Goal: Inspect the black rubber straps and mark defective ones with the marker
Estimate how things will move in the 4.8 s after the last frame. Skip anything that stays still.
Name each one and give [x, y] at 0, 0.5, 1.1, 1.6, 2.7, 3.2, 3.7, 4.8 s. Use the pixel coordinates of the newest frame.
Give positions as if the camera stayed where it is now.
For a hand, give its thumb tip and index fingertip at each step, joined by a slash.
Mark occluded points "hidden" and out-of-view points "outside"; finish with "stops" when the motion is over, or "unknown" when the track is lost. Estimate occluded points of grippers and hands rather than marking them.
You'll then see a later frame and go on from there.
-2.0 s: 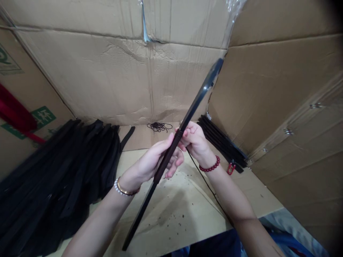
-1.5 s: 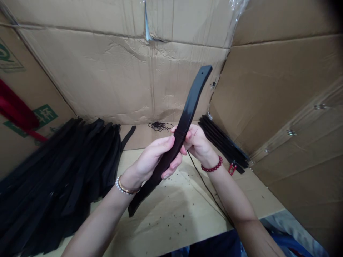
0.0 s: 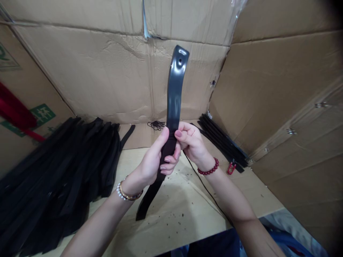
curved black strap: [169, 148] [165, 148] [172, 153] [169, 153] [170, 140] [173, 153] [168, 153] [165, 152]
left hand: [167, 126]/[176, 156] [164, 126]/[173, 153] [163, 126]/[182, 162] [174, 131]/[183, 148] [185, 140]/[177, 142] [169, 128]/[184, 157] [177, 135]/[180, 150] [165, 126]/[173, 155]
right hand: [173, 131]/[178, 137] [170, 133]/[176, 141] [180, 140]/[171, 137] [183, 135]/[170, 133] [181, 129]/[183, 130] [185, 135]/[176, 133] [181, 133]/[181, 136] [173, 134]/[176, 142]

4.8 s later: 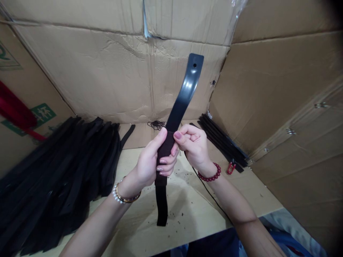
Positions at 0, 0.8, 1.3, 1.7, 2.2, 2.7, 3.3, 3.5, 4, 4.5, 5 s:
curved black strap: [165, 151] [171, 149] [166, 158] [165, 159] [166, 157] [168, 154] [164, 152] [164, 152] [164, 154] [162, 155] [162, 152]
long dark brown cord: [205, 186] [200, 186] [206, 189] [218, 207] [204, 190] [205, 187] stops
left hand: [166, 126]/[173, 154] [160, 131]/[180, 159] [165, 126]/[170, 166] [163, 132]/[157, 178] [165, 128]/[167, 170] [164, 124]/[181, 156] [169, 125]/[177, 144] [169, 125]/[174, 142] [165, 128]/[178, 143] [168, 129]/[174, 135] [165, 123]/[176, 141]
right hand: [174, 133]/[176, 141] [180, 138]/[176, 144] [175, 142]/[179, 146] [171, 156]/[175, 156] [179, 140]/[177, 144] [174, 134]/[179, 136] [173, 131]/[175, 136] [172, 132]/[173, 135] [173, 127]/[173, 133] [171, 126]/[173, 135] [171, 131]/[172, 135]

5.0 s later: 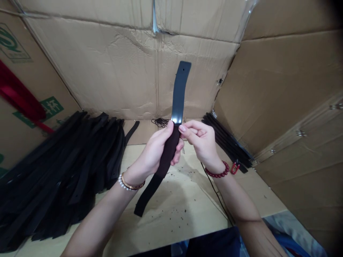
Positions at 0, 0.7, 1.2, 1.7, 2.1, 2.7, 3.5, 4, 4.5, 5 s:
curved black strap: [169, 148] [172, 146] [188, 161] [179, 168] [182, 167] [178, 167] [181, 168] [176, 168] [180, 172] [178, 183]
long dark brown cord: [211, 183] [214, 183] [227, 184] [211, 191] [191, 149] [216, 203] [215, 199] [217, 205] [204, 168] [204, 168]
red thread snips: [235, 167] [235, 167] [235, 167] [238, 164] [202, 168] [190, 167] [188, 159] [188, 164] [224, 155] [224, 155]
left hand: [173, 120]/[184, 138] [180, 124]/[181, 141] [201, 142]/[202, 141] [192, 144]/[197, 147] [192, 147]/[201, 150] [189, 148]/[197, 148] [191, 150]/[199, 154] [185, 145]/[194, 150] [192, 153]/[200, 161] [196, 165]/[196, 175]
right hand: [179, 127]/[179, 132] [185, 128]/[187, 135] [217, 151]/[215, 147] [234, 162]/[233, 165] [204, 170]/[193, 179] [197, 160]/[184, 176] [190, 160]/[183, 173] [194, 161]/[188, 174] [215, 181]/[213, 171] [247, 223]/[244, 234]

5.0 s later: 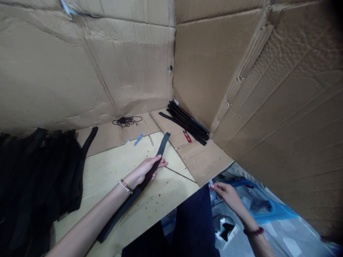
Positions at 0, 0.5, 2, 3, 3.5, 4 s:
curved black strap: [148, 176] [157, 163] [85, 148] [80, 147] [102, 147] [105, 147]
flat blue blade tool: [139, 139] [139, 139] [109, 123] [120, 112] [127, 120] [122, 125]
left hand: [162, 154]/[165, 162] [166, 141]/[169, 145] [88, 121]/[102, 135] [76, 120]/[98, 134] [102, 125]/[115, 139] [105, 126]/[118, 139]
right hand: [211, 183]/[211, 191] [220, 177]/[219, 179] [82, 128]/[96, 130] [105, 117]/[115, 117] [114, 118]/[121, 121] [116, 121]/[126, 125]

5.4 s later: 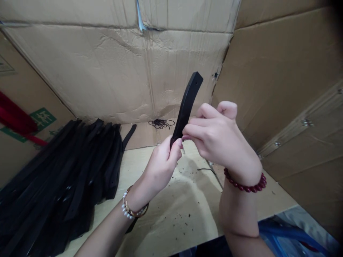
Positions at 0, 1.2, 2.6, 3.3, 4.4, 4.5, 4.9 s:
curved black strap: [173, 146] [166, 153] [161, 154] [162, 157] [168, 158] stops
flat blue blade tool: hidden [192, 107] [196, 105] [191, 108] [183, 115] [183, 117] [183, 118]
left hand: [182, 139]/[181, 149] [173, 131]/[175, 148] [163, 126]/[173, 145] [168, 130]/[175, 146] [174, 133]/[178, 149] stops
right hand: [192, 129]/[195, 143] [173, 122]/[204, 69] [170, 120]/[214, 66] [169, 126]/[197, 78] [173, 127]/[180, 94] [180, 119]/[184, 92] [175, 123]/[185, 93]

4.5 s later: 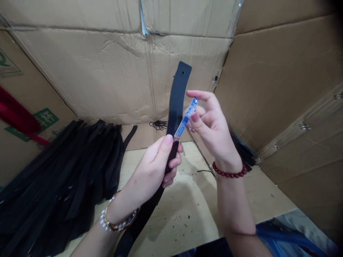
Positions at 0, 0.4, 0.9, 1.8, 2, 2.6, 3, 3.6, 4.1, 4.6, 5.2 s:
curved black strap: [170, 158] [170, 159] [163, 160] [167, 161] [167, 163] [167, 164] [164, 164] [160, 162] [159, 163] stops
flat blue blade tool: [185, 119] [185, 120] [188, 115] [191, 116] [197, 115] [195, 117] [185, 120] [178, 122] [181, 120] [176, 119] [180, 120]
left hand: [178, 134]/[181, 151] [178, 134]/[181, 151] [168, 130]/[182, 145] [172, 134]/[182, 150] [170, 134]/[184, 152] [172, 135]/[185, 152] [171, 134]/[181, 151] [168, 131]/[177, 146] [156, 126]/[181, 147] [159, 126]/[177, 144] [162, 131]/[179, 147]
right hand: [182, 121]/[186, 95] [178, 125]/[187, 96] [181, 115]/[194, 89] [186, 116]/[198, 92] [192, 113]/[205, 87] [187, 116]/[203, 89] [178, 121]/[191, 96] [168, 123]/[182, 100] [173, 118]/[184, 99] [169, 120]/[179, 101] [174, 118]/[184, 100]

